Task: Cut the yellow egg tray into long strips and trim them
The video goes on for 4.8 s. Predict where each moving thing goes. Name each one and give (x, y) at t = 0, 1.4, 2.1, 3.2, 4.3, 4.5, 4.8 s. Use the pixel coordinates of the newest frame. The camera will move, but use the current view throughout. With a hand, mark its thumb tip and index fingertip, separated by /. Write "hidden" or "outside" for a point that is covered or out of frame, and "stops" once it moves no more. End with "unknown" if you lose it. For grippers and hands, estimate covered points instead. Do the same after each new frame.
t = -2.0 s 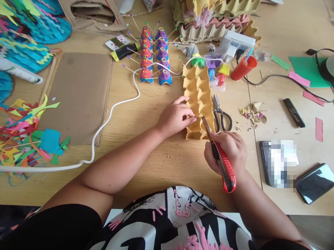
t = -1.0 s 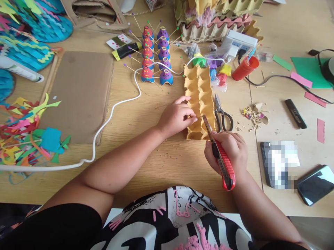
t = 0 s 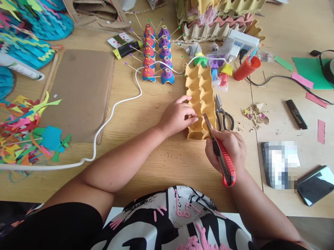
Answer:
red utility knife: (221, 153) (238, 144) (219, 153) (225, 151) (217, 155) (218, 156) (227, 161)
right hand: (208, 140)/(210, 135) (214, 128)/(218, 128) (209, 139)/(210, 138) (211, 137)/(212, 134) (208, 142)/(207, 139) (208, 142)/(207, 140) (212, 144)/(213, 144)

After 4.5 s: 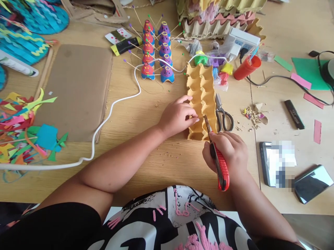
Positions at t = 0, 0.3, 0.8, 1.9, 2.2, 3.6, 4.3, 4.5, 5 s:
red utility knife: (218, 156) (227, 161) (229, 154) (223, 156) (228, 155) (216, 155) (231, 155) (228, 154) (237, 170)
right hand: (208, 142)/(207, 140) (212, 144)/(213, 144) (214, 139)/(216, 136) (209, 140)/(211, 138) (212, 139)/(214, 138) (207, 144)/(206, 140) (215, 141)/(219, 137) (213, 141)/(216, 136) (215, 149)/(219, 146)

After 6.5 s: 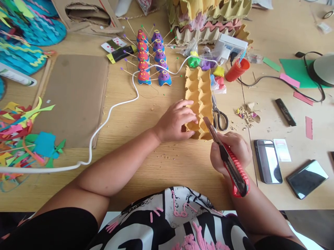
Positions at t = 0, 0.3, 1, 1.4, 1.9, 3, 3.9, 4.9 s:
yellow egg tray strip: (199, 102) (198, 99) (197, 96) stops
red utility knife: (230, 160) (229, 160) (223, 159) (215, 157) (209, 149) (206, 154) (208, 153) (225, 169)
left hand: (194, 131)/(195, 124) (193, 126)/(195, 121) (193, 125)/(194, 121) (193, 124)/(193, 122) (193, 125)/(190, 124) stops
right hand: (212, 144)/(216, 140) (212, 144)/(215, 140) (207, 143)/(209, 139) (203, 143)/(204, 141) (201, 138)/(201, 137) (199, 143)/(198, 141) (200, 141)/(200, 139) (205, 148)/(210, 148)

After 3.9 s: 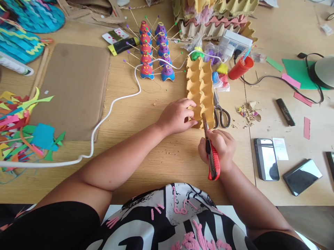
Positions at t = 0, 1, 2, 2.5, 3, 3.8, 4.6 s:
red utility knife: (211, 149) (228, 164) (229, 156) (224, 154) (228, 158) (236, 168) (224, 158)
right hand: (202, 137)/(203, 135) (208, 143)/(214, 144) (212, 137)/(216, 137) (210, 138)/(213, 139) (212, 138)/(216, 141) (213, 143)/(217, 146) (210, 139)/(212, 139)

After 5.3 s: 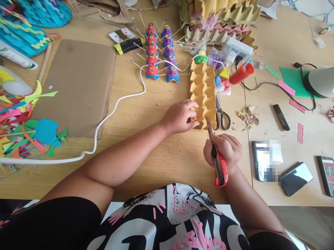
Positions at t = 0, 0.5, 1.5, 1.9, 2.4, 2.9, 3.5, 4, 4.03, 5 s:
red utility knife: (217, 155) (211, 149) (209, 143) (219, 132) (208, 136) stops
right hand: (208, 141)/(208, 138) (204, 139)/(204, 135) (215, 147)/(206, 141) (215, 142)/(220, 122) (206, 146)/(209, 124) (206, 146)/(207, 126) (207, 146)/(209, 127) stops

